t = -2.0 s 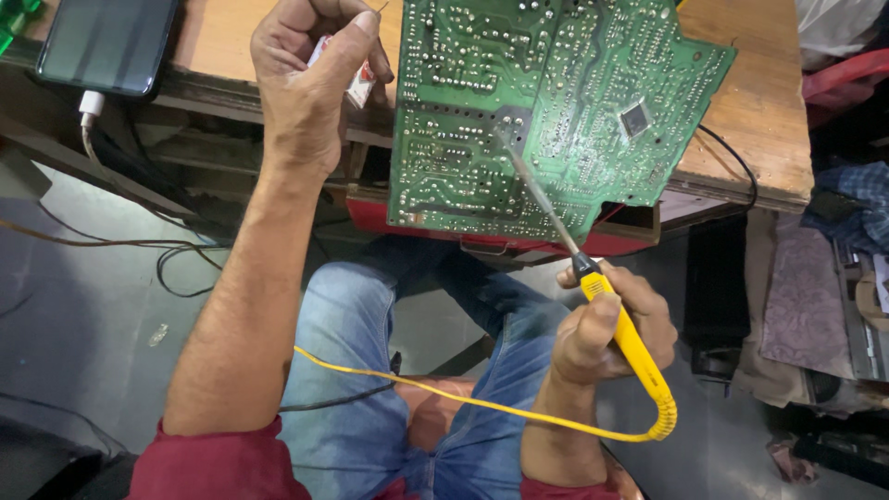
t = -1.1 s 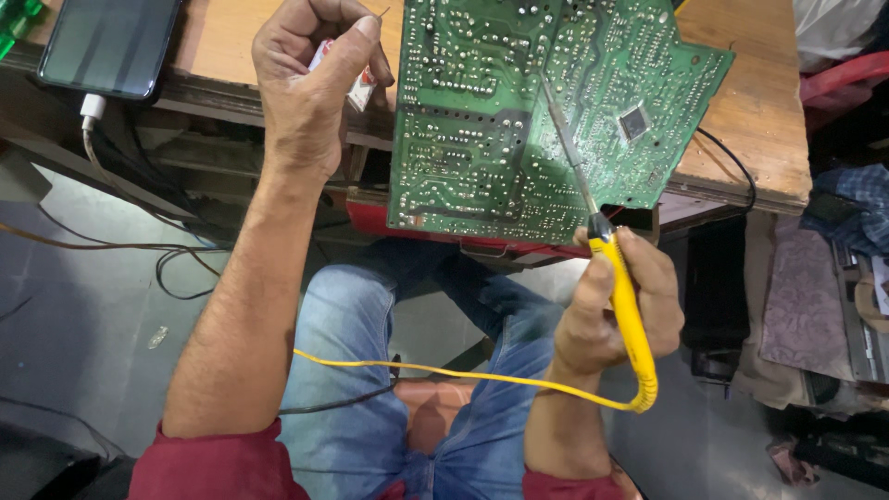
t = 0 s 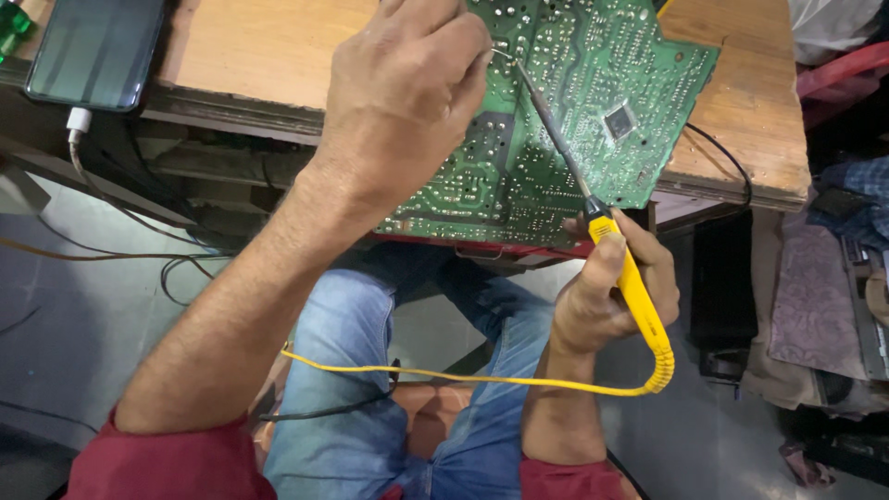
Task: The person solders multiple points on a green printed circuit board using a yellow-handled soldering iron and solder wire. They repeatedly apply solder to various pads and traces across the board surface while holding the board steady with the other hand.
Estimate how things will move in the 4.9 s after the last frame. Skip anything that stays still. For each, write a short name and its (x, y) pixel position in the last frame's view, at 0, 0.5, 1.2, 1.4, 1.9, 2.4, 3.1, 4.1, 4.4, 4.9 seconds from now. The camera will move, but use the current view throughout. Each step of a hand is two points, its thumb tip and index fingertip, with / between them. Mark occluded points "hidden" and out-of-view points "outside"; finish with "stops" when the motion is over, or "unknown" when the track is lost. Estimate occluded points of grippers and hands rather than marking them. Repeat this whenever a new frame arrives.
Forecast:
yellow-handled soldering iron: (604, 231) (597, 227) (585, 231) (584, 231) (579, 231) (579, 231) (593, 227) (689, 151) (691, 153) (684, 159)
small solder wire spool with red-white label: hidden hidden hidden hidden (365, 24) (301, 33) stops
left hand: (472, 59)/(464, 62) (481, 53)/(472, 58) (479, 65)/(472, 64) (480, 59)/(472, 59) outside/(422, 22) outside outside outside/(337, 1) stops
right hand: (618, 234)/(621, 213) (604, 231)/(616, 213) (589, 232)/(604, 211) (588, 232)/(605, 211) (579, 232)/(601, 214) (579, 231)/(601, 215) (599, 228)/(613, 208) (689, 145)/(700, 139) (690, 153)/(697, 144) (688, 160)/(697, 140)

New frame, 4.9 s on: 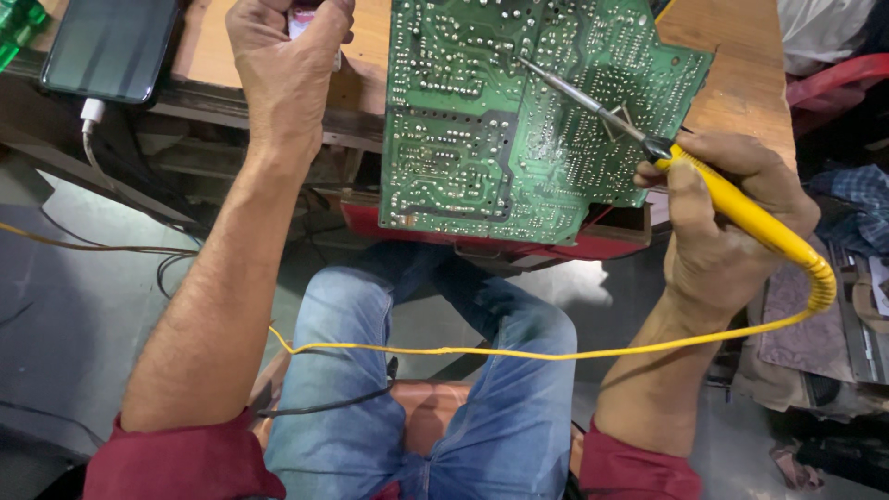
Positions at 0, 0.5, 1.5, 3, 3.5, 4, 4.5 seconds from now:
yellow-handled soldering iron: (679, 161) (675, 163) (669, 167) (613, 222) stops
left hand: outside/(346, 4) outside/(344, 4) outside/(342, 2) outside outside outside/(354, 9) (361, 1)/(367, 11)
right hand: (683, 162)/(692, 143) (680, 164)/(689, 147) (676, 167)/(685, 151) (615, 225)/(624, 203) (593, 229)/(620, 207) (614, 229)/(634, 211) (613, 230)/(632, 210)

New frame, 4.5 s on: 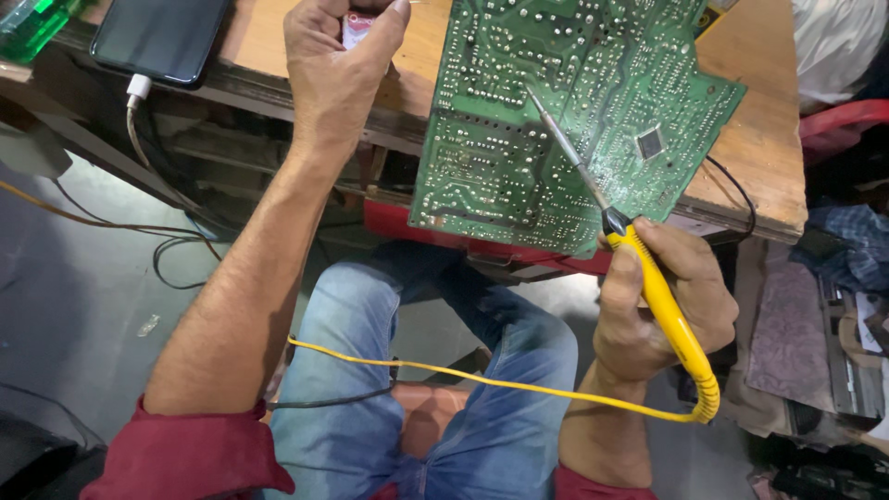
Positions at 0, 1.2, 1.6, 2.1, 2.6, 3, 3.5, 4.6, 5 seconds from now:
yellow-handled soldering iron: (624, 242) (597, 228) (610, 223) (685, 149) (701, 111) (700, 107) (711, 118) (699, 116) (694, 137)
small solder wire spool with red-white label: (361, 32) (369, 53) (378, 57) stops
left hand: (399, 5)/(403, 16) (415, 41)/(418, 40) (427, 52)/(427, 48) stops
right hand: (629, 245)/(648, 228) (611, 232)/(610, 209) (625, 224)/(623, 206) (711, 143)/(694, 135) (731, 107)/(713, 101) (728, 103)/(708, 100) (738, 112)/(723, 107) (726, 108)/(710, 108) (718, 128)/(703, 127)

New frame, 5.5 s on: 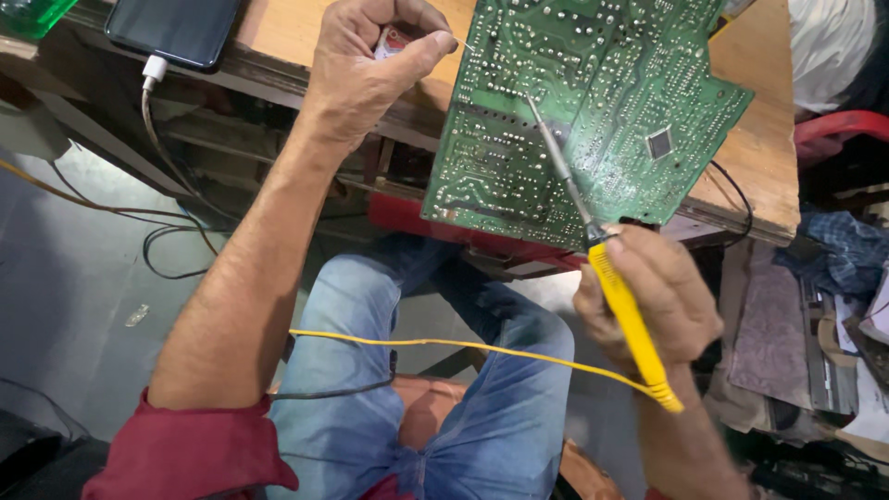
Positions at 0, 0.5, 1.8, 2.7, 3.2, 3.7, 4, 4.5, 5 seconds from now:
yellow-handled soldering iron: (601, 257) (602, 260) (551, 245) (595, 233) (609, 248) (594, 259) (604, 260) (597, 275) (576, 279)
small solder wire spool with red-white label: (393, 44) (394, 40) (396, 46) (409, 15) (408, 27) (412, 42) (416, 41) (428, 62) (424, 61)
left hand: (445, 43)/(440, 37) (444, 41)/(440, 32) (445, 43)/(445, 40) outside (449, 9)/(443, 17) (450, 23)/(445, 29) (461, 20)/(450, 33) (473, 63)/(459, 62) (469, 65)/(455, 60)
right hand: (594, 259)/(615, 241) (589, 263)/(597, 256) (536, 248)/(536, 244) (587, 234)/(598, 220) (606, 248)/(625, 228) (594, 260)/(608, 243) (603, 262)/(620, 242) (592, 275)/(611, 258) (572, 277)/(591, 260)

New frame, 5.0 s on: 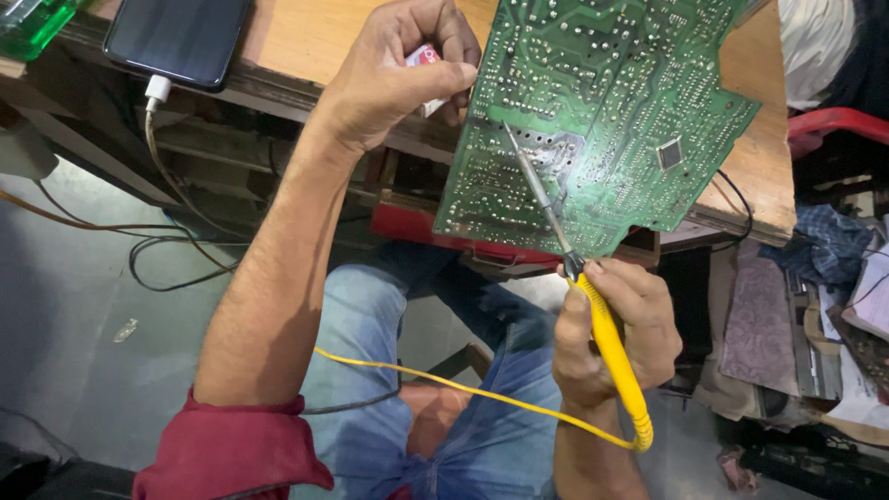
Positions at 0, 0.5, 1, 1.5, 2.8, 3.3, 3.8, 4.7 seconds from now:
yellow-handled soldering iron: (582, 286) (593, 277) (583, 274) (563, 287) (618, 259) (610, 249) (604, 249) (599, 252)
small solder wire spool with red-white label: (425, 69) (434, 71) (430, 70) (430, 70) (440, 91) (448, 85) stops
left hand: (471, 74)/(456, 68) (481, 88)/(462, 79) (480, 89)/(460, 78) (480, 87)/(464, 78) (489, 102)/(464, 104) (497, 93)/(476, 90) stops
right hand: (578, 284)/(596, 268) (587, 275)/(607, 260) (580, 273)/(596, 259) (555, 288)/(572, 271) (631, 256)/(636, 236) (625, 248)/(624, 226) (615, 248)/(616, 229) (613, 251)/(617, 233)

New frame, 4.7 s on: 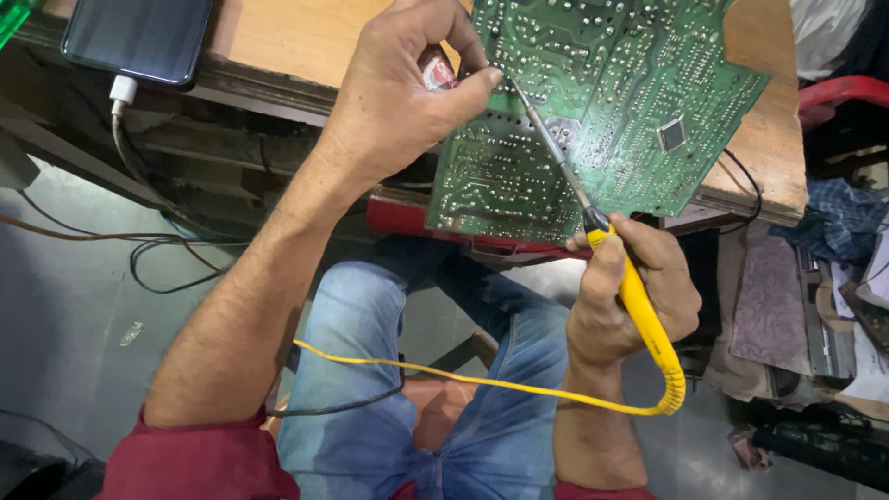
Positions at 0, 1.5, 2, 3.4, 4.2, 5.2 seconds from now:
yellow-handled soldering iron: (601, 239) (602, 237) (641, 238) (616, 221) (634, 194) (691, 133)
small solder wire spool with red-white label: (438, 69) (390, 42) (413, 65) (435, 69) (438, 61) (445, 59)
left hand: (494, 75)/(471, 72) (424, 10)/(421, 9) (470, 59)/(455, 59) (490, 57)/(470, 61) (493, 47)/(473, 56) (496, 48)/(474, 56)
right hand: (616, 238)/(619, 219) (617, 235)/(614, 219) (639, 243)/(671, 225) (611, 216)/(636, 205) (641, 185)/(651, 178) (702, 101)/(700, 103)

